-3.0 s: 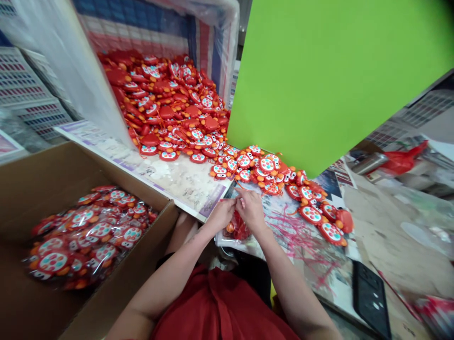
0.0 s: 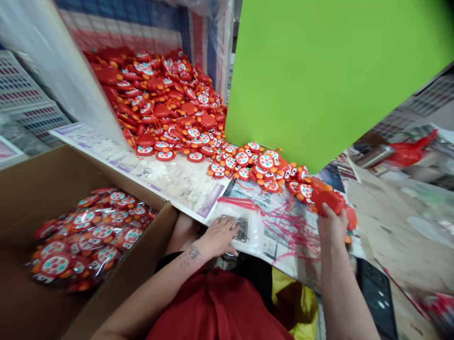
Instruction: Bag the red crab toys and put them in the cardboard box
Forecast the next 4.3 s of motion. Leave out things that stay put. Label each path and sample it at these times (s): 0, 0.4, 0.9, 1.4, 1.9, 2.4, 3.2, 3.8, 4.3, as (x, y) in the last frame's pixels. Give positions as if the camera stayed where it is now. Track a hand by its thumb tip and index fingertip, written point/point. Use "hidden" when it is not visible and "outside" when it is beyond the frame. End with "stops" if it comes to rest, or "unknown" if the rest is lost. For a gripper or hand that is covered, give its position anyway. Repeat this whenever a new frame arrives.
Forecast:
red crab toy: (286, 203) (270, 196) (249, 196) (240, 210) (236, 226) stops
left hand: (237, 248)/(239, 230) (238, 209)/(236, 205) (241, 211)/(240, 211) (240, 208)/(240, 208) (238, 203)/(238, 202) (232, 203)/(233, 203) (226, 206)/(230, 207) (230, 208)/(229, 209) (230, 208)/(227, 209)

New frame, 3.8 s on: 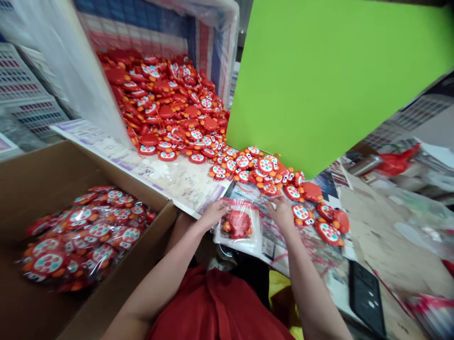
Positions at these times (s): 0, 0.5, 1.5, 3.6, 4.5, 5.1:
red crab toy: (238, 223) (238, 223) (238, 224) (35, 226) stops
clear plastic bag: (238, 222) (238, 223) (238, 223) (35, 226) stops
red crab toy: (302, 213) (302, 213) (302, 213) (311, 197) (242, 203) (240, 230)
left hand: (232, 208)/(231, 209) (232, 208)/(229, 209) (232, 206)/(231, 205) (235, 206)/(235, 205) (242, 210)/(241, 210) (244, 209)/(244, 209)
right hand: (271, 202)/(269, 200) (285, 201)/(287, 189) (249, 208)/(244, 206) (308, 198)/(317, 191) (244, 198)/(241, 195) (254, 206)/(251, 200)

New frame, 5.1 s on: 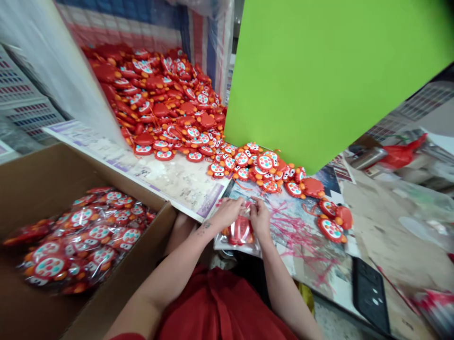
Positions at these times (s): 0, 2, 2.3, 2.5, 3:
left hand: (242, 208)/(243, 208) (232, 216)/(238, 207) (230, 207)/(232, 205) (233, 206)/(232, 206) (227, 203)/(228, 200)

